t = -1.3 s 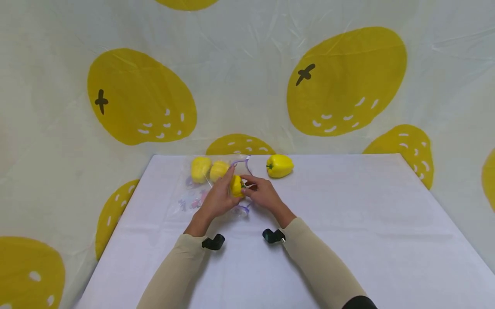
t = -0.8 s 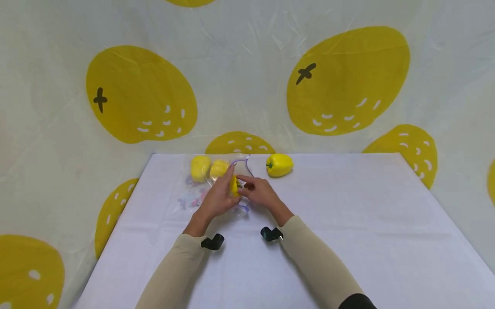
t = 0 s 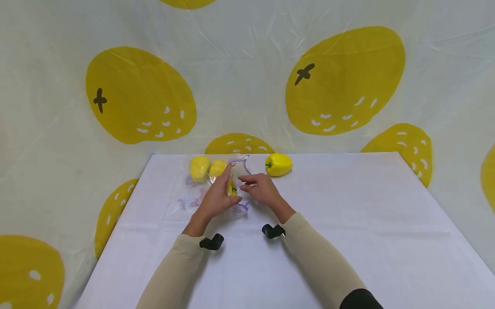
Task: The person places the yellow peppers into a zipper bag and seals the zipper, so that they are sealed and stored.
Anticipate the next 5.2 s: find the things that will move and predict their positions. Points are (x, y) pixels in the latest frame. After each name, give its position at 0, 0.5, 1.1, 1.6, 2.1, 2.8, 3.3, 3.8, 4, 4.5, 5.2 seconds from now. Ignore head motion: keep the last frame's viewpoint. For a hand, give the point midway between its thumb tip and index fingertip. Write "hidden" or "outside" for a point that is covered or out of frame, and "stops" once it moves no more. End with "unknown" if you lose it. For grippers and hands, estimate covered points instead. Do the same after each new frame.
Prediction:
yellow bell pepper: (278, 165) (278, 165) (278, 165) (276, 164) (276, 164) (278, 167) (277, 171) (276, 177) (275, 178) (273, 181) (265, 187)
right hand: (244, 182) (263, 168) (287, 155) (285, 163) (286, 164) (289, 166) (289, 170) (287, 175) (286, 176) (284, 178) (275, 184)

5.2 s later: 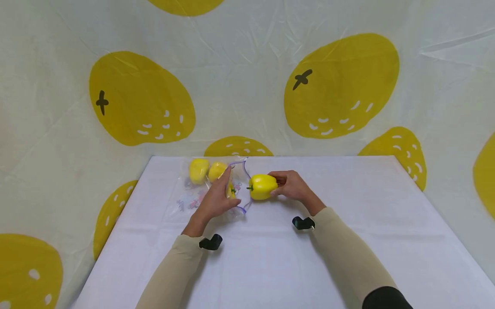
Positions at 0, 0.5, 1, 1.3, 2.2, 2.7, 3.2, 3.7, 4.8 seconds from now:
yellow bell pepper: (263, 187) (254, 190) (247, 190) (247, 191) (240, 191) (237, 191) (234, 192) (232, 192) (225, 192)
left hand: (241, 184) (241, 184) (241, 184) (241, 184) (241, 184) (242, 184) (243, 184) (243, 185) (245, 158)
right hand: (273, 185) (263, 188) (255, 188) (256, 187) (248, 186) (245, 189) (244, 192) (241, 191) (260, 163)

